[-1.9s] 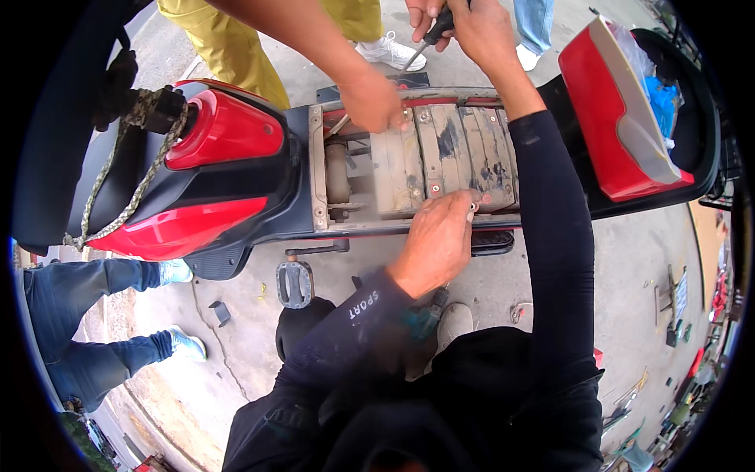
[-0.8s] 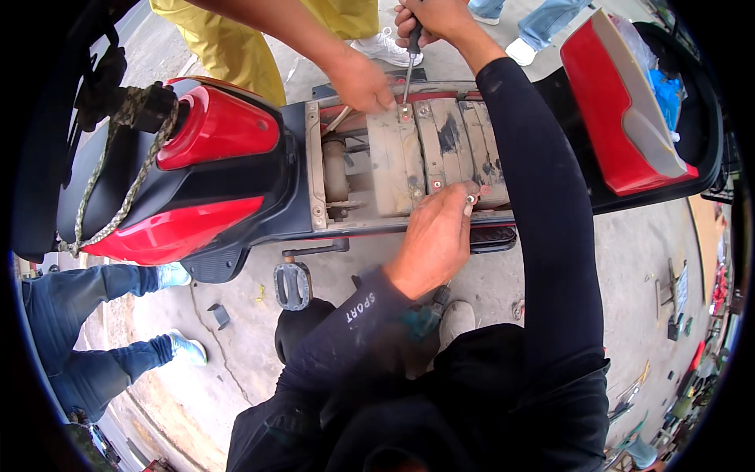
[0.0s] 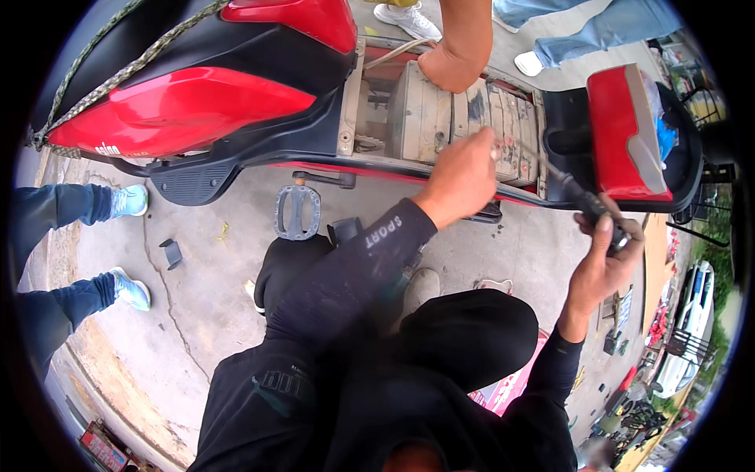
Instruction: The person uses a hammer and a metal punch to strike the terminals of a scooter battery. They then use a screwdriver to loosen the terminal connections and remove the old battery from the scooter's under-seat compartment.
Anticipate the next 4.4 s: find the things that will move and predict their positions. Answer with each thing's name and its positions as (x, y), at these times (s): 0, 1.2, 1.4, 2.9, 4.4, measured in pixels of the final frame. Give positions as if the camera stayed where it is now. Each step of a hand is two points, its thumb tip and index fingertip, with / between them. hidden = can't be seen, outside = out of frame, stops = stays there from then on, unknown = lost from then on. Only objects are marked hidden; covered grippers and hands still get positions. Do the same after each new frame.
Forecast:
black-handled screwdriver: (571, 189) (513, 154) (512, 167) (458, 244) (500, 255)
dusty green lead-acid battery: (422, 118) (422, 118) (422, 118) (436, 13) outside
left hand: (483, 152)/(489, 141) (485, 128)/(487, 121) (488, 126)/(488, 119) outside (474, 106)/(453, 73)
right hand: (604, 213)/(616, 214) (544, 133)/(541, 131) (541, 154)/(540, 152) (492, 256)/(484, 247) (483, 266)/(493, 266)

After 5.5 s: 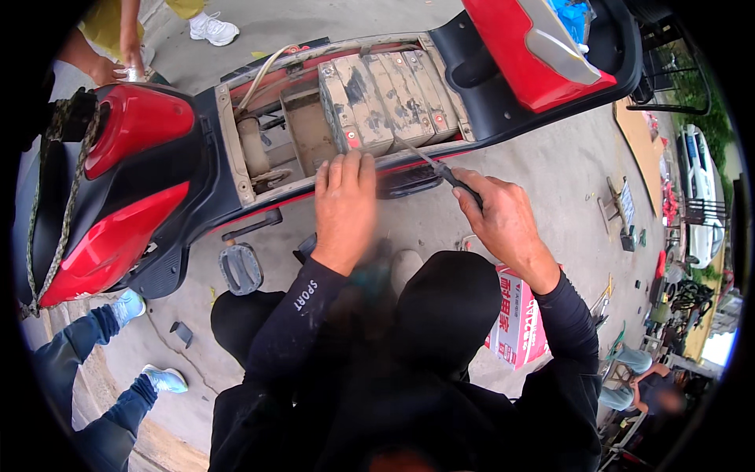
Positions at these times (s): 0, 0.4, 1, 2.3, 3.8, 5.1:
black-handled screwdriver: (441, 170) (407, 148) (425, 156) hidden (414, 230) (414, 230)
dusty green lead-acid battery: (355, 105) (350, 109) (314, 118) (311, 135) (277, 416) hidden
left hand: (370, 185)/(368, 156) (364, 175)/(350, 146) (338, 100)/(309, 107) (323, 116)/(288, 121) (274, 421)/(253, 424) (400, 71)/(384, 47)
right hand: (463, 192)/(460, 173) (421, 169)/(421, 152) (440, 183)/(438, 158) (322, 98)/(321, 119) (454, 98)/(458, 79) (430, 138)/(416, 124)

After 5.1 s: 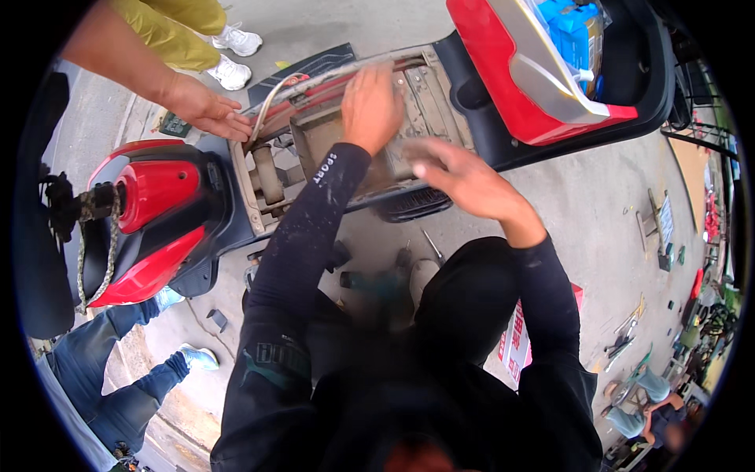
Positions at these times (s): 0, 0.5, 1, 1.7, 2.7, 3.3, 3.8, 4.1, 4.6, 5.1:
black-handled screwdriver: (433, 245) (433, 245) (510, 266) (486, 180) (449, 143) (438, 166) (489, 249) (448, 241) stops
dusty green lead-acid battery: (394, 127) (394, 127) (407, 131) (411, 132) (380, 113) (377, 122) (378, 132) (383, 128) (366, 136) (361, 134)
left hand: (404, 88)/(386, 64) (401, 83)/(394, 65) (405, 79)/(393, 66) (404, 80)/(389, 65) (395, 114)/(343, 102) (396, 118)/(340, 111) (374, 126)/(362, 127) (377, 127)/(368, 125) (348, 141)/(351, 130) (343, 142)/(349, 134)
right hand: (427, 169)/(418, 150) (443, 267)/(449, 261) (516, 278)/(518, 258) (496, 198)/(494, 183) (463, 175)/(464, 172) (462, 181)/(462, 178) (481, 263)/(492, 257) (465, 270)/(469, 266) (372, 120)/(408, 124) (383, 111)/(402, 128)

